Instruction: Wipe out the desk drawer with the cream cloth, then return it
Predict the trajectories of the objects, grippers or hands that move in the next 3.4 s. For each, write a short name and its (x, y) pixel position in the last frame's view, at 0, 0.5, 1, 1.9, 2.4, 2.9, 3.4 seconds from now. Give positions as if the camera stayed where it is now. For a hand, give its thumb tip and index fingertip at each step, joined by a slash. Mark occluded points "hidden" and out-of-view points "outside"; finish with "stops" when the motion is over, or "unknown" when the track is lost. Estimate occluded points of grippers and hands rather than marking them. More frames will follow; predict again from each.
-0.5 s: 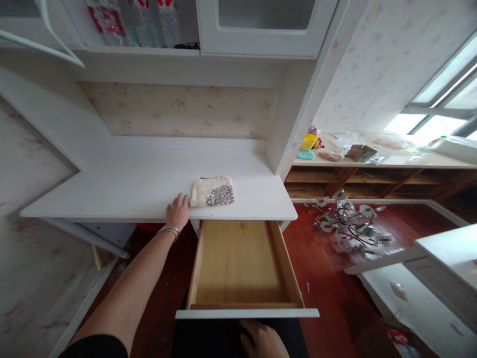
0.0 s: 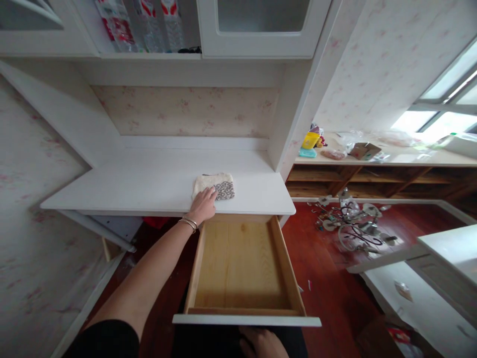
cream cloth with dark pattern: (214, 187) (213, 189) (215, 198) (224, 242) (224, 238) (241, 237) (256, 240)
left hand: (211, 205)/(218, 192) (215, 203)/(220, 198) (215, 215)/(221, 198) (219, 256)/(233, 244) (225, 254)/(231, 235) (255, 256)/(250, 233) (268, 255)/(267, 241)
right hand: (245, 345)/(237, 333) (249, 344)/(237, 332) (250, 343)/(238, 333) (298, 287)/(296, 286) (296, 287)/(293, 287) (296, 284)/(292, 283) (297, 283)/(294, 281)

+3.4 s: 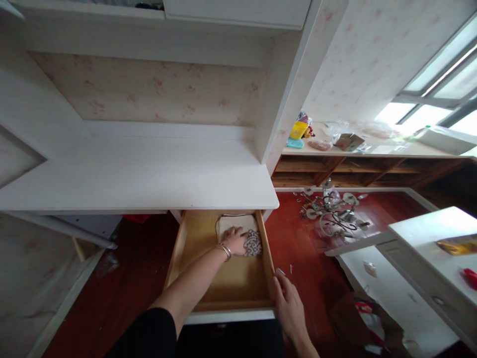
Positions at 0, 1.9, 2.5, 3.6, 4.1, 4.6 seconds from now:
cream cloth with dark pattern: (239, 235) (208, 233) (239, 231) hidden (209, 272) (203, 259)
left hand: (249, 251)/(249, 235) (211, 249)/(216, 229) (245, 243)/(248, 227) unknown
right hand: (275, 280)/(273, 276) (273, 281)/(271, 277) (270, 280)/(268, 280) (270, 282)/(267, 283) stops

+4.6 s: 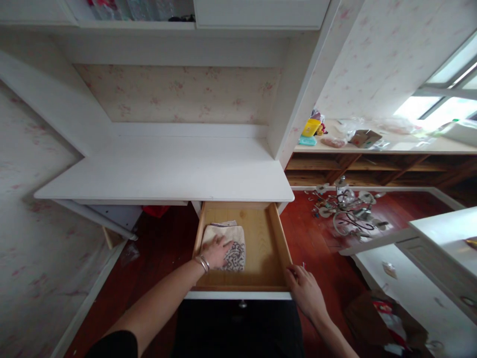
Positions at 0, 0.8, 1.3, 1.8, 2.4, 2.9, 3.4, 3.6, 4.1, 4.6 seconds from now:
cream cloth with dark pattern: (223, 247) (228, 226) (254, 224) (255, 229) (257, 255) (244, 260) (223, 259) (224, 248) (226, 228) (241, 228)
left hand: (227, 264)/(234, 242) (234, 241)/(237, 221) (260, 239)/(263, 220) (262, 247)/(265, 226) (266, 278)/(269, 250) (248, 284)/(255, 257) (223, 282)/(231, 255) (226, 270)/(231, 247) (230, 245)/(234, 224) (248, 245)/(251, 224)

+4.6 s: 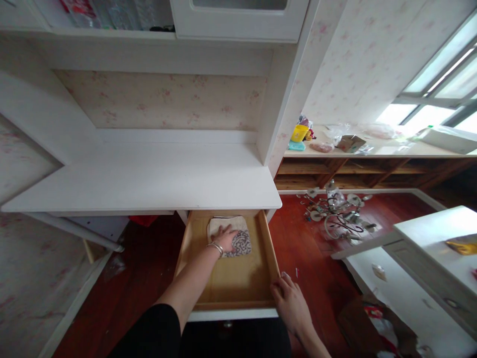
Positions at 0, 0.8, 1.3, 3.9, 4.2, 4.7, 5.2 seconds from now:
cream cloth with dark pattern: (229, 237) (245, 242) (247, 271) (224, 235) (235, 235) (245, 236) (244, 271)
left hand: (235, 255)/(239, 232) (253, 261)/(255, 239) (258, 298)/(261, 270) (230, 255)/(234, 231) (241, 253)/(246, 230) (252, 255)/(257, 232) (247, 294)/(257, 269)

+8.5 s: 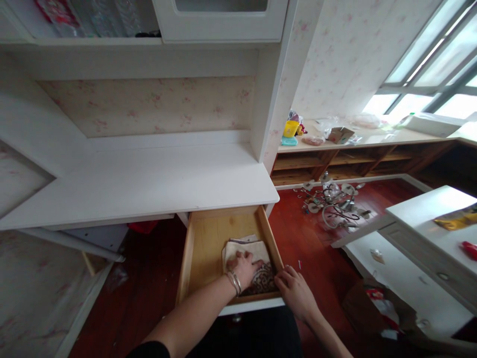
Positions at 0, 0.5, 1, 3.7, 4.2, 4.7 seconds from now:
cream cloth with dark pattern: hidden (214, 268) (213, 241) hidden (213, 235) (228, 236)

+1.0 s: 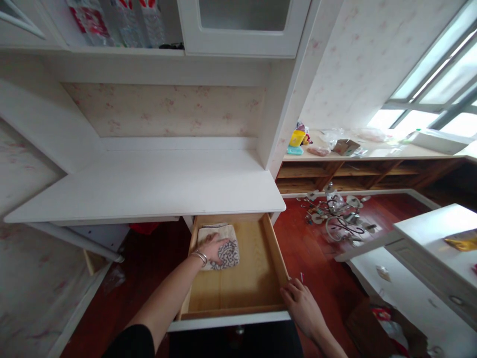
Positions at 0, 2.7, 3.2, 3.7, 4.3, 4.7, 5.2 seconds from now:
cream cloth with dark pattern: (218, 247) hidden (218, 241) (233, 243) (252, 245) (255, 274) (230, 275)

